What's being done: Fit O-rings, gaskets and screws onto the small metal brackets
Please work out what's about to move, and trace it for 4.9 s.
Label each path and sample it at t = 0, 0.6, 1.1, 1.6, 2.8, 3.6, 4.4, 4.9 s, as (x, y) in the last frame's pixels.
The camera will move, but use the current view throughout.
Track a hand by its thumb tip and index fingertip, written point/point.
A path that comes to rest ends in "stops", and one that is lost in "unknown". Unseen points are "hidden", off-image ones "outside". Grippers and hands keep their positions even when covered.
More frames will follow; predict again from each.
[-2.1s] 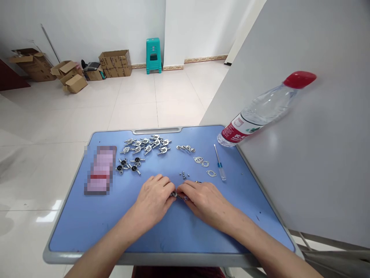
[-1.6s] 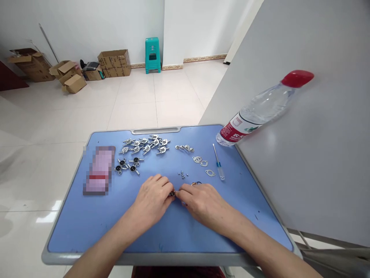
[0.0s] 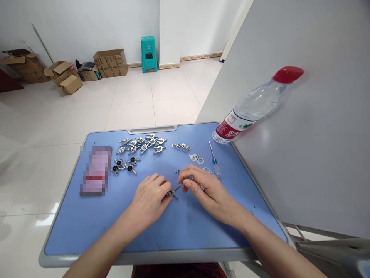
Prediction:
small screwdriver: (186, 181) (182, 186) (177, 188) (177, 189) (178, 185) (178, 186) (180, 184) (180, 188)
right hand: (185, 179)/(181, 189) (180, 187)/(170, 185) (182, 184)/(170, 177) (181, 185)/(173, 183) (184, 181)/(169, 170) (178, 181)/(173, 179) (181, 181)/(170, 172) (182, 181)/(170, 173)

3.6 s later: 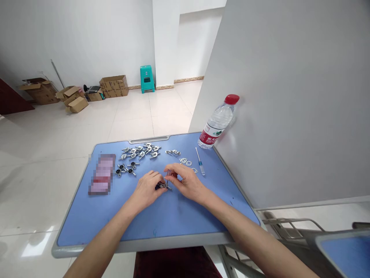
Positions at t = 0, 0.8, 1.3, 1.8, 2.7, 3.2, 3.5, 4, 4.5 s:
small screwdriver: (168, 178) (169, 177) (170, 179) (171, 179) (169, 180) (170, 179) (170, 180) (168, 179) (175, 181)

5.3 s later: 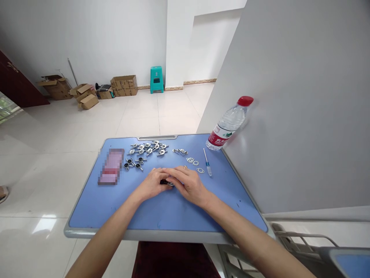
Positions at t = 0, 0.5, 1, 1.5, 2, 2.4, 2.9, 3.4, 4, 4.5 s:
right hand: (172, 177)/(162, 171) (171, 175)/(170, 177) (174, 174)/(166, 174) (175, 174)/(166, 173) (174, 175)/(164, 169) (172, 175)/(165, 175) (171, 175)/(170, 181) (173, 177)/(162, 175) (172, 174)/(169, 179) (172, 174)/(170, 179)

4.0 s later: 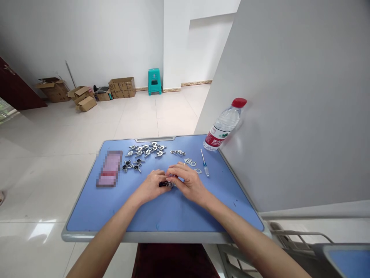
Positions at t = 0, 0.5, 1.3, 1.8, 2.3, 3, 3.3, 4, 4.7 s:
metal bracket with gasket: (169, 185) (168, 184) (169, 185) (169, 185) (170, 185) (169, 185) (167, 184) (151, 157) (149, 157)
small screwdriver: (173, 176) (174, 176) (177, 174) (176, 175) (177, 173) (178, 173) (178, 172) (183, 168) (182, 168)
left hand: (171, 186)/(172, 188) (170, 186)/(171, 188) (169, 187)/(173, 185) (170, 188)/(174, 185) (171, 188)/(174, 185) (169, 187)/(173, 185) (167, 185)/(171, 183) (152, 160)/(151, 160) (130, 167)/(136, 164)
right hand: (170, 175)/(167, 180) (169, 175)/(168, 180) (177, 169)/(175, 170) (174, 172)/(175, 175) (173, 170)/(176, 173) (173, 172)/(174, 175) (178, 166)/(179, 170) (182, 164)/(181, 168) (182, 166)/(181, 169)

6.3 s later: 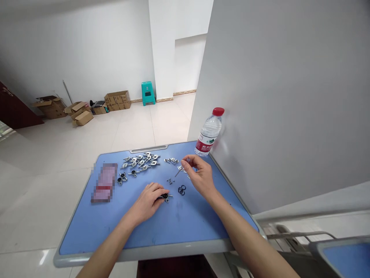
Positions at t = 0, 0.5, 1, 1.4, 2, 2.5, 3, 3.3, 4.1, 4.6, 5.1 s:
small metal lever insert: hidden hidden hidden (175, 163) (179, 168) (167, 194) (165, 196) (164, 195) (167, 195) stops
left hand: (163, 198)/(171, 194) (163, 187)/(166, 185) (160, 192)/(165, 192) (160, 193)/(166, 193) (161, 193)/(165, 194) (161, 205)/(162, 197) (163, 197)/(162, 199) (163, 196)/(162, 198) (167, 197)/(170, 197) stops
right hand: (183, 162)/(183, 165) (195, 154)/(191, 154) (182, 161)/(175, 157) (173, 165)/(174, 162) (181, 169)/(181, 169) (174, 192)/(174, 196) (172, 196)/(171, 199) (167, 195)/(171, 200) (186, 183)/(185, 187) (193, 175)/(192, 179) (187, 185)/(186, 188)

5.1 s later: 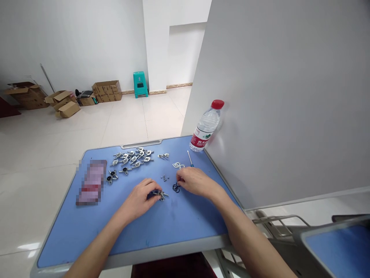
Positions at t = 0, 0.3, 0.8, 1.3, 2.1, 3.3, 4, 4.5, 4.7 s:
small screwdriver: hidden hidden hidden hidden hidden hidden (204, 196) (195, 175) (192, 167)
black rubber O-ring: (177, 185) (178, 184) (179, 181) (174, 180) (163, 194) stops
left hand: (159, 195)/(162, 195) (156, 191)/(159, 189) (152, 186)/(156, 186) (152, 187)/(156, 187) (156, 193)/(162, 195) (155, 195)/(161, 196) (151, 191)/(159, 192) (151, 191)/(160, 190) (151, 195)/(163, 188)
right hand: (182, 182)/(180, 185) (183, 180)/(182, 185) (181, 178)/(181, 180) (177, 179)/(177, 183) (170, 194)/(166, 200) (171, 179)/(164, 181) (186, 233)/(192, 246) unknown

